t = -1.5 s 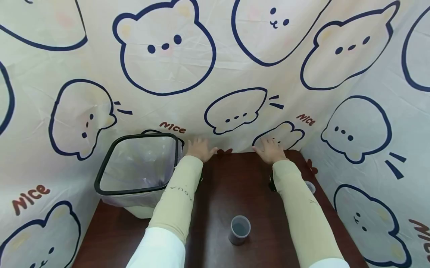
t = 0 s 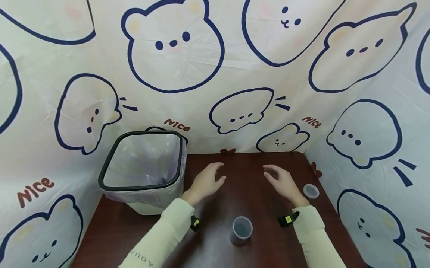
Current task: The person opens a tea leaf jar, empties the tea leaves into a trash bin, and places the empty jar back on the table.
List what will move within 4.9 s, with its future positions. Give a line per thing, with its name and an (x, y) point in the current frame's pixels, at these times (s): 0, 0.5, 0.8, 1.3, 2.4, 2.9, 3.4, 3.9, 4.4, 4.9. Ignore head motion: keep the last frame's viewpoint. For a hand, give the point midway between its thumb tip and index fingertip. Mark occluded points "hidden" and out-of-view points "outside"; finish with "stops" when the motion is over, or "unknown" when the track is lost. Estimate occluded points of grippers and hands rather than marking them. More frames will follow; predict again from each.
clear jar of tea leaves: (240, 233) (240, 233) (240, 233) (240, 233) (240, 232) (237, 229) (234, 225) (226, 225) stops
translucent round jar lid: (243, 227) (243, 227) (243, 227) (243, 227) (243, 226) (244, 220) (242, 217) (236, 218) (232, 220) (232, 220)
left hand: (220, 170) (211, 191) (205, 206) (205, 220) (206, 224) (209, 224) (214, 224) (219, 223) stops
right hand: (259, 170) (255, 188) (248, 198) (238, 214) (233, 227) (232, 220) (231, 216) (226, 217) (221, 220) (221, 219)

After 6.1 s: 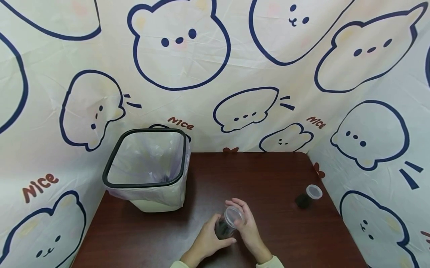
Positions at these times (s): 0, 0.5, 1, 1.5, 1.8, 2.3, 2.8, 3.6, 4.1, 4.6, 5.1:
right hand: (229, 208) (225, 212) (223, 212) (223, 213) (222, 214) (222, 215) (224, 215) (222, 216) (223, 218) (222, 217) (224, 214)

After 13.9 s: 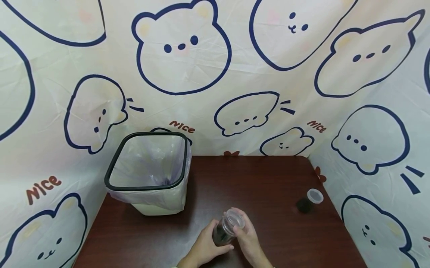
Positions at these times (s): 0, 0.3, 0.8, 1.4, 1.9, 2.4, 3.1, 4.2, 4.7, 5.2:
clear jar of tea leaves: (225, 230) (225, 231) (224, 231) (220, 229) (217, 228) stops
translucent round jar lid: (235, 219) (237, 218) (241, 216) (249, 215) (252, 213) (256, 211) (262, 212) (269, 217) (268, 223) (269, 228)
left hand: (224, 236) (224, 237) (223, 237) (219, 234) (216, 232) stops
right hand: (227, 217) (229, 216) (234, 214) (243, 214) (246, 211) (251, 207) (256, 209) (262, 216) (262, 222) (263, 228)

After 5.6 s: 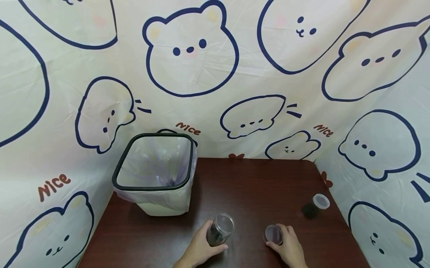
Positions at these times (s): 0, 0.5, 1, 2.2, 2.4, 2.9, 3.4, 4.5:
clear jar of tea leaves: (220, 230) (220, 230) (220, 230) (219, 227) (220, 226) (224, 225) (229, 225) (232, 227)
left hand: (219, 235) (219, 235) (218, 235) (217, 229) (216, 225) (219, 224) (224, 224) (224, 223)
right hand: (267, 235) (266, 237) (266, 238) (267, 220) (265, 218) (259, 212) (252, 211) (240, 214)

